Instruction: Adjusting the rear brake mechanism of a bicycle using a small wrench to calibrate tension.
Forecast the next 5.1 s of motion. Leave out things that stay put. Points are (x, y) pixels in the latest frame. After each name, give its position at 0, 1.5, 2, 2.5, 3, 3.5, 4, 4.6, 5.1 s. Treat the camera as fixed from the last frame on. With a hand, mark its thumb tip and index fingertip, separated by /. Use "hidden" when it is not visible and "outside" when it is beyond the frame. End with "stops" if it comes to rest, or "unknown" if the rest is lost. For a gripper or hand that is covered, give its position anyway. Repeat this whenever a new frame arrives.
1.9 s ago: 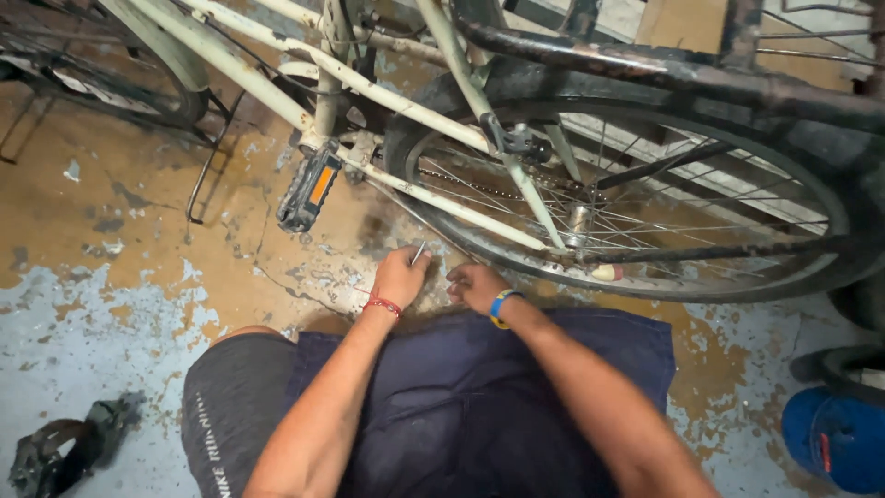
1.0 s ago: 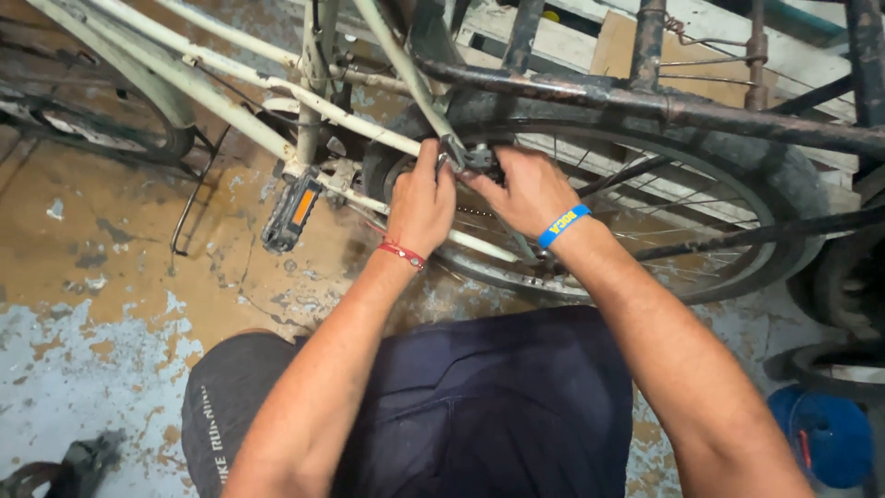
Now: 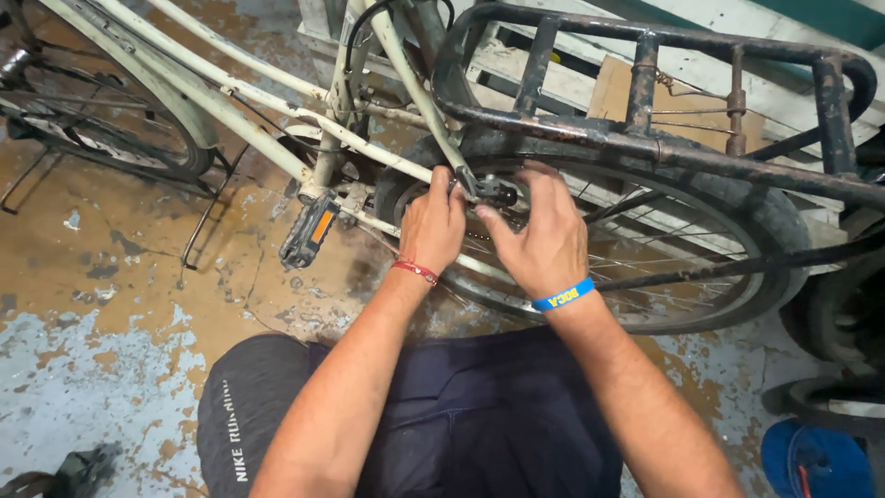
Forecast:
right hand: (482, 208)/(519, 176) (498, 228)/(529, 215) (485, 202)/(493, 205) (492, 196)/(504, 211) (494, 195)/(506, 212) (486, 189)/(503, 211) (505, 236)/(522, 204) (497, 224)/(511, 186) (521, 254)/(535, 199)

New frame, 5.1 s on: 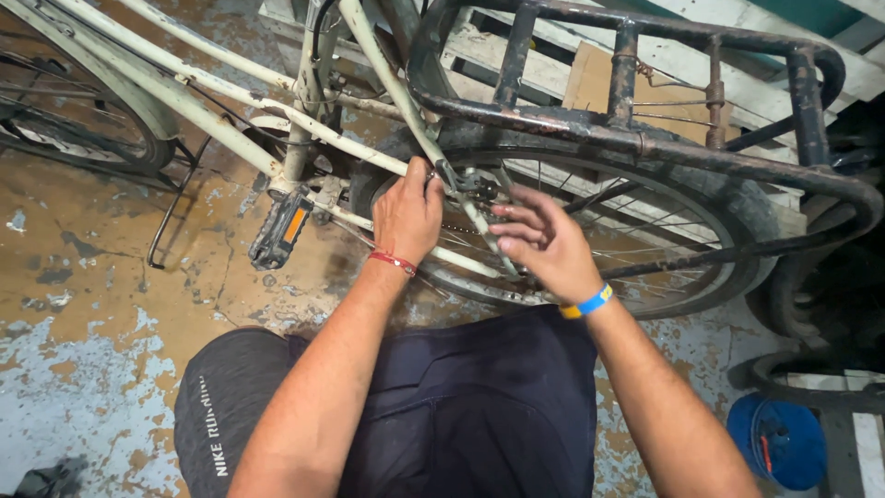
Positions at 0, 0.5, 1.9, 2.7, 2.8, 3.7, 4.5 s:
small metal wrench: (430, 176) (431, 176) (433, 174) (435, 170) (438, 173) (441, 172) (421, 201)
black rear brake arm: (459, 181) (459, 181) (462, 169) (480, 144) (483, 153) (472, 177) (472, 177)
left hand: (435, 180)/(429, 178) (440, 178)/(432, 176) (439, 175)/(430, 176) (446, 170)/(430, 176) (449, 174)/(432, 178) (452, 174)/(436, 177) (428, 198)/(440, 187)
right hand: (501, 247)/(513, 190) (484, 302)/(474, 283) (456, 185)/(465, 177) (455, 157)/(486, 162) (459, 161)/(490, 170) (459, 190)/(471, 176) (455, 266)/(457, 253)

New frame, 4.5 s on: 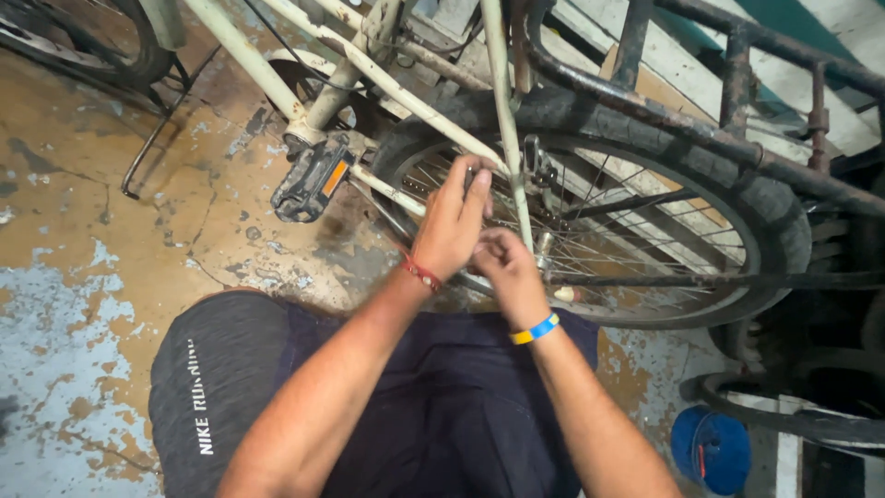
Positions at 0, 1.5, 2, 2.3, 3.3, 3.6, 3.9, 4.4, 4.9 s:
small metal wrench: (470, 177) (417, 264) (405, 268) (388, 263) (414, 284) (425, 293) (431, 289) (424, 303) (492, 252)
left hand: (480, 175)/(492, 166) (352, 356)/(353, 356) (344, 317)/(343, 305) (339, 313)/(340, 306) (369, 236)/(364, 236) (392, 293)/(397, 292) (359, 284)/(365, 275) (398, 298)/(401, 298) (499, 262)/(500, 255)
right hand: (474, 250)/(477, 237) (418, 277)/(422, 289) (412, 286)/(419, 301) (392, 282)/(398, 296) (413, 300)/(413, 316) (423, 308)/(427, 321) (433, 304)/(436, 316) (435, 315)/(444, 320) (514, 272)/(513, 265)

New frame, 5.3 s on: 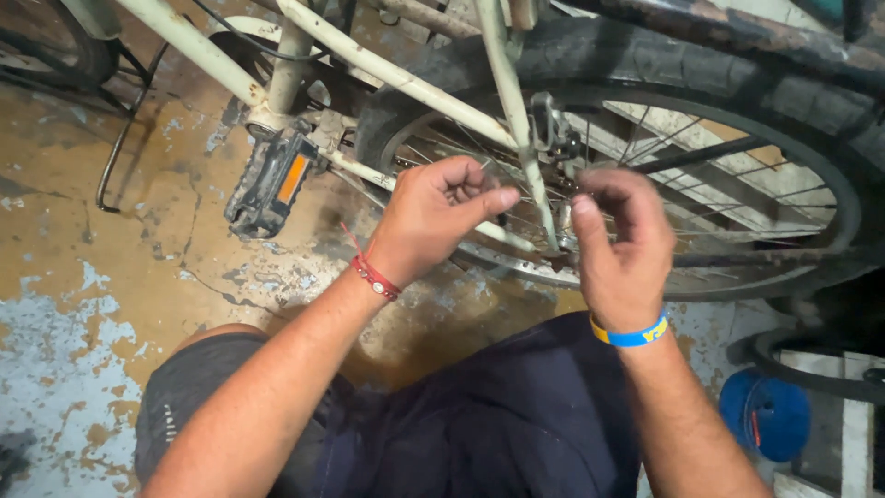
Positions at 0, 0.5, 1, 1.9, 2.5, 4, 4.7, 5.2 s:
small metal wrench: (477, 174) (490, 146) (504, 114) (503, 118) (499, 118) (506, 121) (500, 118) (493, 119)
black rear brake arm: (552, 130) (540, 126) (553, 127) (583, 93) (581, 106) (579, 126) (563, 126) (555, 126)
left hand: (508, 198)/(491, 201) (523, 155)/(504, 113) (521, 147)/(493, 119) (520, 154)/(489, 114) (528, 148)/(491, 112) (534, 147)/(500, 114) (537, 144)/(485, 113) (534, 142)/(482, 111)
right hand: (589, 196)/(589, 176) (516, 157)/(546, 87) (517, 147)/(537, 121) (533, 117)/(566, 110) (532, 125)/(558, 116) (609, 121)/(540, 169) (570, 127)/(566, 168) (565, 127)/(563, 168)

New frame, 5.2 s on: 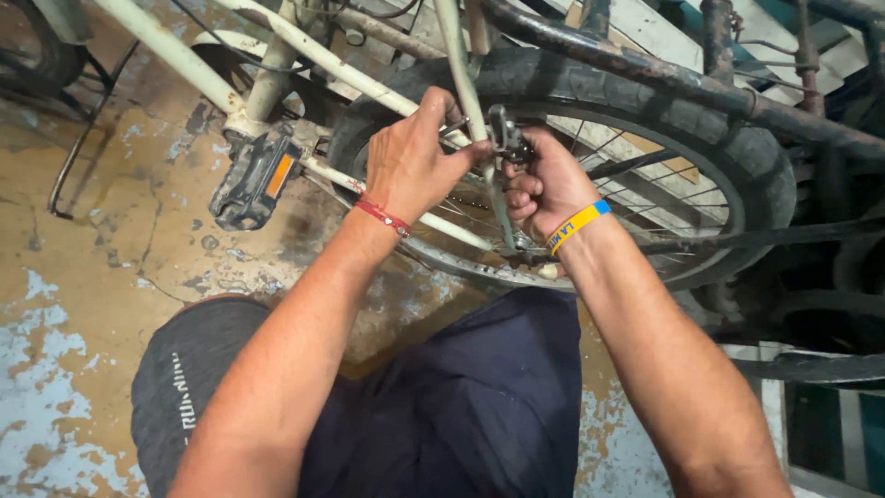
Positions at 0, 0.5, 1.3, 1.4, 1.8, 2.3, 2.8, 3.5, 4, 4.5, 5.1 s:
small metal wrench: (454, 127) (455, 132) (455, 134) (454, 135) (453, 136) (456, 134) (456, 136) (453, 136) (454, 133) (451, 134) (442, 146)
black rear brake arm: (506, 136) (509, 140) (503, 134) (509, 130) (509, 138) (527, 127) (512, 140) (492, 138) (495, 134) (495, 137) (477, 133)
left hand: (489, 147)/(444, 120) (491, 152)/(447, 123) (498, 156)/(449, 120) (497, 153)/(444, 121) (497, 155)/(443, 124) (490, 152)/(449, 121) (493, 157)/(447, 121) (476, 156)/(445, 127) (475, 145)/(452, 135) (470, 146)/(454, 136) (468, 153)/(451, 132)
right hand: (515, 136)/(514, 171) (520, 139)/(513, 165) (476, 160)/(487, 119) (482, 155)/(492, 135) (489, 150)/(499, 130) (499, 140)/(516, 108) (581, 155)/(559, 177) (504, 124)/(494, 172) (505, 120)/(498, 164) (508, 121)/(499, 165) (466, 237)/(460, 229)

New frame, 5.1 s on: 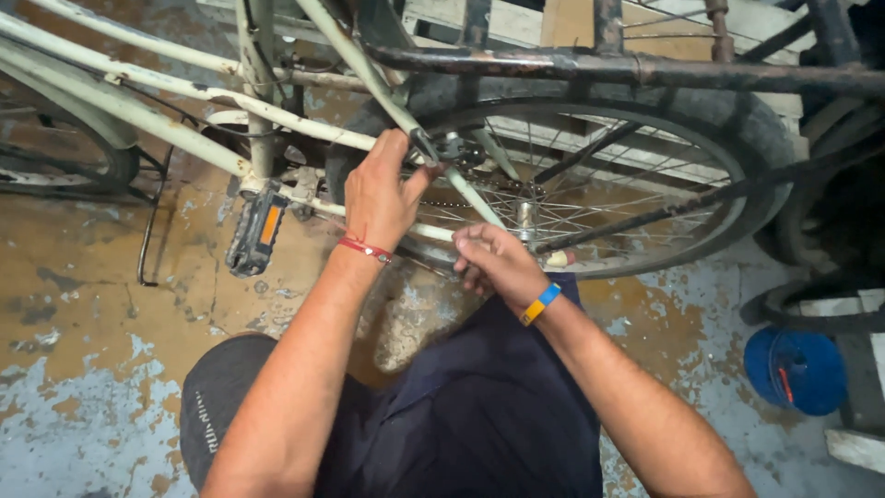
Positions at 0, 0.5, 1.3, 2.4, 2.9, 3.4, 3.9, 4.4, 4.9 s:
small metal wrench: (411, 166) (437, 233) (456, 190) (458, 182) (473, 205) (508, 171) (472, 209) (464, 213) (460, 182)
black rear brake arm: (433, 145) (433, 145) (453, 147) (437, 142) (432, 147) (433, 129) (433, 145) (442, 149) (442, 149)
left hand: (437, 166)/(416, 151) (452, 238)/(455, 238) (446, 113)/(422, 134) (443, 133)/(442, 127) (461, 157)/(453, 140) (447, 113)/(412, 134) (425, 163)/(418, 122) (435, 245)/(433, 250) (447, 263)/(438, 285)
right hand: (458, 242)/(456, 235) (422, 289)/(417, 289) (446, 213)/(440, 226) (476, 188)/(448, 218) (487, 222)/(459, 235) (530, 184)/(520, 196) (494, 212)/(482, 233) (453, 226)/(447, 211) (461, 198)/(453, 220)

